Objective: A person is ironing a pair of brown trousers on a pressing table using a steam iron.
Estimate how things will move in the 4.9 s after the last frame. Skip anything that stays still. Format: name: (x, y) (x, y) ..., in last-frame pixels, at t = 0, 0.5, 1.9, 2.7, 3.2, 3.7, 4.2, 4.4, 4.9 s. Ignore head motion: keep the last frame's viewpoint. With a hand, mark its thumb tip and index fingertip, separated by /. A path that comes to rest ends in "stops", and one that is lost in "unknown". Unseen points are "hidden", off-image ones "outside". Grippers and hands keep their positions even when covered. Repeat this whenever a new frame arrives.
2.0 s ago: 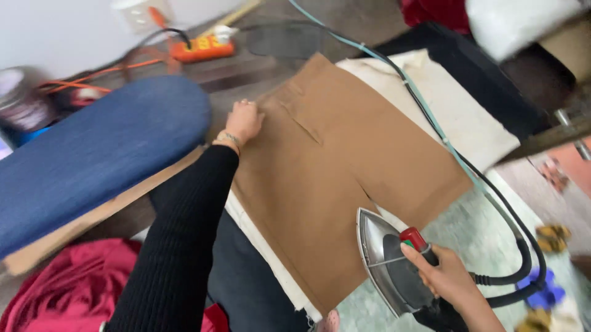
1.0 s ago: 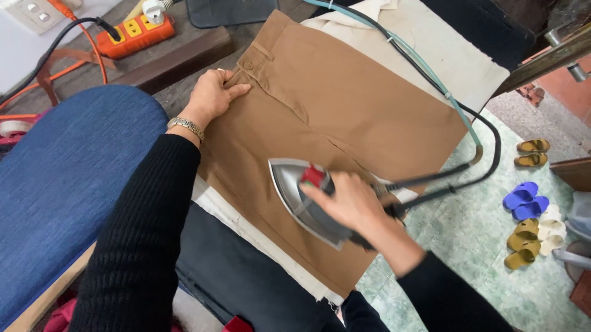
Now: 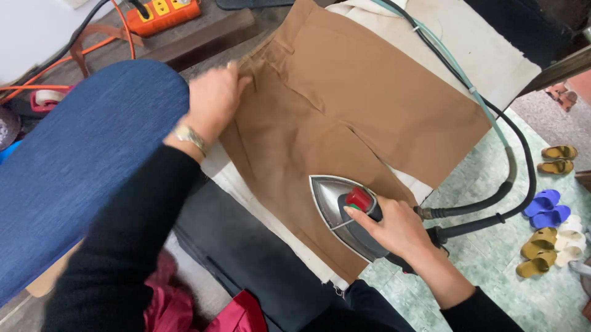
brown short trousers: (337, 124) (332, 117) (333, 117) (339, 114) (373, 86) (434, 111) outside outside outside
steam iron: (360, 221) (286, 165) (350, 225) (460, 32) outside (402, 32) (404, 14) stops
left hand: (248, 83)/(232, 78) (235, 74)/(214, 73) (229, 59)/(219, 66) (292, 54)/(283, 58) outside/(327, 1) (359, 64)/(346, 85) outside unknown
right hand: (348, 212)/(370, 223) (274, 154)/(292, 155) (339, 219)/(370, 222) outside/(489, 5) outside (387, 7)/(419, 5) (432, 131)/(403, 107) (503, 213)/(550, 173) outside

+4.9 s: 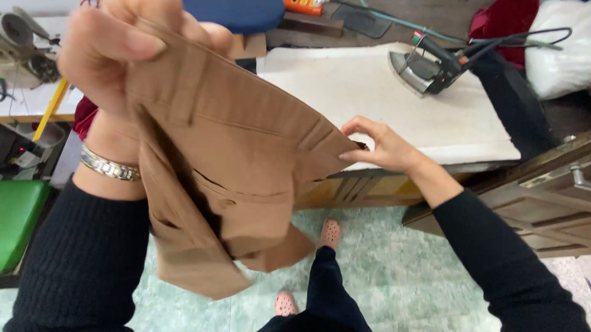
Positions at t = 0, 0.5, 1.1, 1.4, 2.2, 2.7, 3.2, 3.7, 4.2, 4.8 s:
brown short trousers: (235, 171) (193, 196) (298, 171) (322, 164) (346, 171) (366, 122) (322, 102) (326, 120) (323, 125) (326, 126)
left hand: (144, 44)/(116, 38) (13, 118)/(19, 83) (170, 192)/(171, 168) (187, 147)/(175, 138) (223, 147)/(216, 133) (216, 59)/(199, 53) (241, 27)/(245, 20) (266, 137)/(259, 143) (242, 155)/(236, 150) (327, 61)/(322, 56)
right hand: (342, 157)/(339, 138) (354, 197)/(355, 189) (439, 155)/(447, 141) (492, 141)/(521, 125) (526, 130)/(534, 127) unknown

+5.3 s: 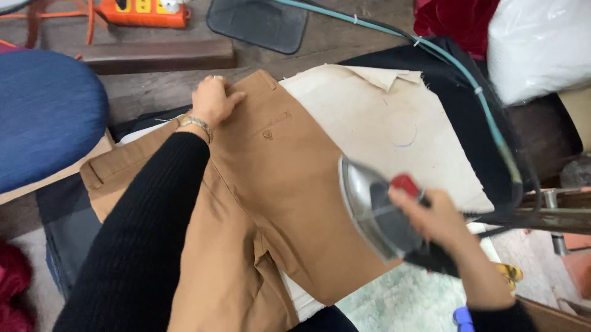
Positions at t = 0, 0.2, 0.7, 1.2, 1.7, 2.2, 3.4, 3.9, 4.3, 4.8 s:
brown short trousers: (249, 212) (248, 210) (251, 205) (247, 204) (237, 211) (247, 207) (249, 206) (215, 221) (225, 217) (219, 228)
steam iron: (388, 214) (375, 244) (325, 170) (309, 176) (289, 210) (341, 256) (383, 225) (338, 313) outside outside
left hand: (243, 95)/(228, 90) (242, 80)/(230, 84) (241, 74)/(233, 79) (241, 74)/(233, 79) (235, 78)/(228, 80) (195, 100)/(174, 108) (181, 102)/(178, 104) outside outside outside
right hand: (388, 191)/(408, 220) (364, 219)/(383, 241) (309, 145)/(332, 167) (290, 158)/(317, 175) (267, 208)/(291, 204) (321, 255)/(341, 258) (370, 196)/(392, 227) (331, 283)/(347, 326) (310, 324)/outside outside

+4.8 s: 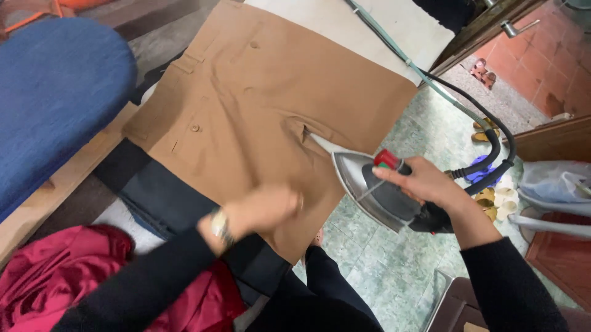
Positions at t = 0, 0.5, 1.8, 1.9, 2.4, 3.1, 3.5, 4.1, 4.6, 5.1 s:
brown short trousers: (268, 115) (282, 134) (276, 121) (275, 122) (279, 120) (282, 122) (279, 121) (279, 106) (271, 100) (271, 86)
steam iron: (383, 192) (379, 209) (350, 209) (347, 209) (341, 205) (335, 197) (337, 198) (330, 173) (313, 161) (258, 128)
left hand: (289, 211)/(289, 214) (323, 108)/(319, 111) (195, 78)/(170, 70) (196, 77)/(163, 69) (198, 77)/(166, 67) (202, 84)/(172, 73) (190, 84)/(171, 70) (186, 53)/(172, 33) (177, 48)/(162, 27) (175, 49)/(163, 40)
right hand: (377, 175)/(401, 189) (370, 195)/(389, 209) (343, 188)/(358, 210) (341, 189)/(357, 211) (336, 189)/(354, 210) (328, 178)/(345, 198) (331, 180)/(346, 200) (323, 153)/(337, 166) (304, 137)/(322, 148) (242, 107)/(265, 126)

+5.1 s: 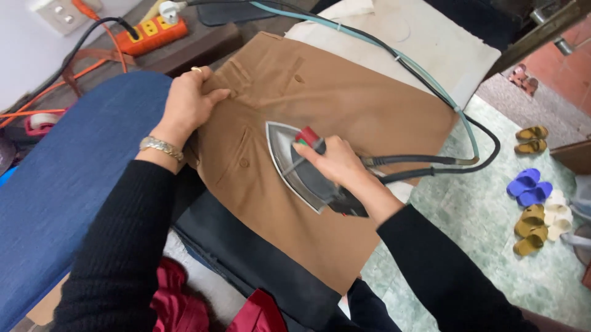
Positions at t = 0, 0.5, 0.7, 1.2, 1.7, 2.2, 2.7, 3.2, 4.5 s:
brown short trousers: (314, 120) (315, 138) (313, 147) (319, 145) (318, 144) (312, 143) (311, 146) (320, 149) (314, 142)
steam iron: (309, 171) (326, 193) (351, 222) (342, 212) (300, 217) (294, 229) (373, 220) (415, 171) (372, 109)
left hand: (226, 93)/(215, 85) (226, 88)/(210, 91) (226, 89)/(214, 97) (215, 101)/(200, 107) (211, 95)/(182, 108) (204, 94)/(185, 109) (201, 94)/(191, 106) (242, 100)/(220, 101) (227, 69)/(220, 73)
right hand: (295, 152)/(315, 166) (312, 173)/(337, 184) (340, 204)/(367, 219) (333, 191)/(359, 208) (289, 208)/(305, 212) (284, 229)/(317, 229) (364, 201)/(385, 216) (403, 151)/(431, 163) (366, 85)/(384, 90)

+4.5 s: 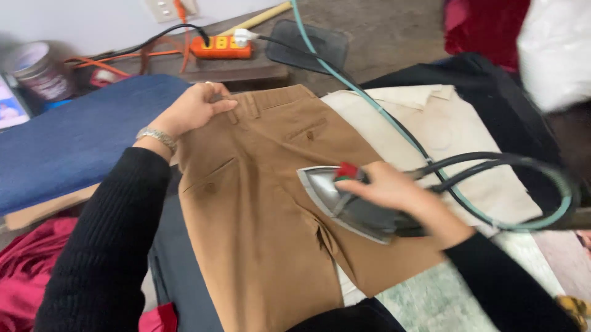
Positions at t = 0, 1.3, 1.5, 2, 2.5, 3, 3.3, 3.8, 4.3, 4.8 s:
brown short trousers: (282, 203) (307, 193) (306, 197) (321, 216) (366, 296) outside outside outside outside outside
steam iron: (351, 203) (394, 79) (377, 77) (380, 95) stops
left hand: (235, 108)/(230, 108) (269, 137)/(262, 133) (271, 134)/(264, 132) (281, 161)/(264, 161) (179, 291)/(143, 300) outside outside outside outside outside
right hand: (337, 183)/(361, 194) (363, 70)/(386, 79) (349, 67)/(367, 68) (333, 109)/(336, 100) (521, 147)/outside outside outside outside outside outside

